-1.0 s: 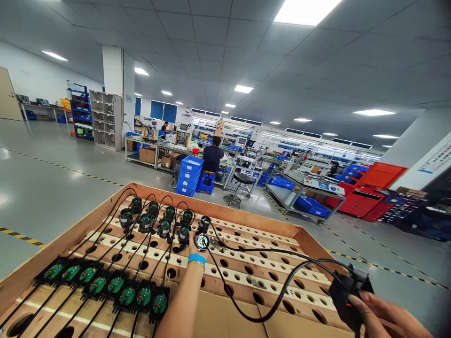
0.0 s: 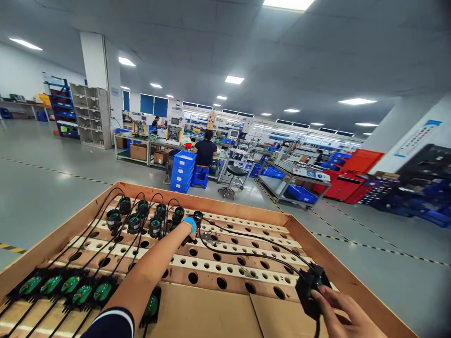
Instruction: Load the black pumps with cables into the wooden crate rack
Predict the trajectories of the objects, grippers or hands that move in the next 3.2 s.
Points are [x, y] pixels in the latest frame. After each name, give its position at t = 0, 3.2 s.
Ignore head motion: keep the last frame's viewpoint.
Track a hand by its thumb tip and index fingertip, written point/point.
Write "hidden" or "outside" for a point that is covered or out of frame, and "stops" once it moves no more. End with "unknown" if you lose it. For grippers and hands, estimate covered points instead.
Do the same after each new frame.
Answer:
left hand: [192, 239]/[196, 228] [197, 215]/[198, 217]

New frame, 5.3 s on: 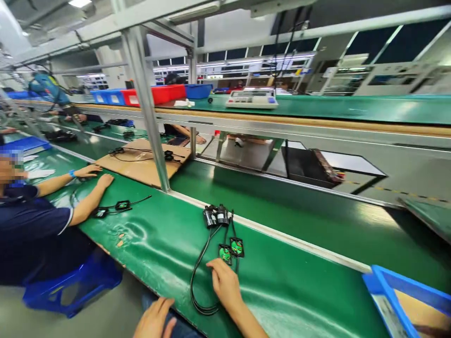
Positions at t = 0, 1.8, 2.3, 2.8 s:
black pump with cable and circuit box: [210, 217] [182, 221] stops
left hand: [169, 322]/[173, 304] [185, 209]/[184, 211] [181, 210]/[180, 214] [180, 211]/[178, 214]

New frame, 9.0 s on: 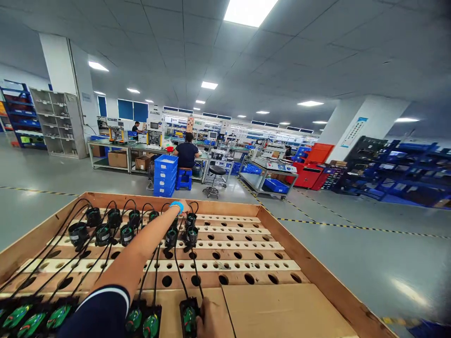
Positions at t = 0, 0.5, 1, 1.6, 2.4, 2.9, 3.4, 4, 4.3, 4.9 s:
left hand: [191, 210]/[187, 213] [186, 212]/[183, 212] [180, 203]/[181, 201] [167, 335]/[175, 289] [185, 206]/[184, 206] [182, 215]/[182, 212] [199, 238]/[189, 239] [239, 247]/[238, 247] [213, 219]/[212, 226] [186, 215]/[184, 214]
right hand: [204, 317]/[201, 309] [188, 313]/[186, 317] [190, 323]/[184, 305] [199, 296]/[202, 294] [160, 337]/[166, 318] unknown

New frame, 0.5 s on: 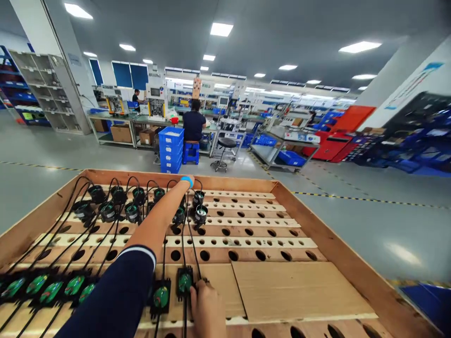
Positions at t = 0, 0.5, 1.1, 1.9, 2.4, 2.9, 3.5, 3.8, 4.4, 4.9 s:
left hand: [194, 191]/[191, 191] [187, 182]/[187, 180] [177, 314]/[184, 270] [192, 185]/[190, 185] [190, 194]/[189, 191] [208, 219]/[198, 220] [258, 235]/[256, 234] [225, 202]/[224, 209] [193, 195]/[191, 193] [192, 204]/[191, 200]
right hand: [198, 291]/[195, 292] [200, 303]/[194, 284] [209, 277]/[212, 273] [171, 308]/[176, 291] unknown

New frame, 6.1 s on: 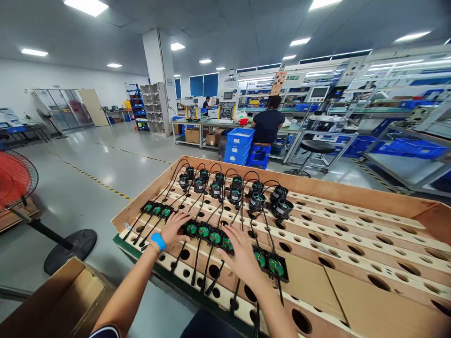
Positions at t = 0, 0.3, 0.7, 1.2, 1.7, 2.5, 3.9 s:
left hand: [191, 239]/[192, 217] [195, 237]/[198, 216] [194, 238]/[200, 220] [180, 229]/[189, 211] [179, 230]/[186, 210] [167, 221]/[174, 201] [151, 212]/[162, 199]
right hand: [220, 247]/[223, 228] [204, 234]/[205, 220] [204, 229]/[197, 226] [201, 223]/[188, 218] [189, 217]/[188, 219] [187, 216]/[175, 213] [164, 208]/[159, 207]

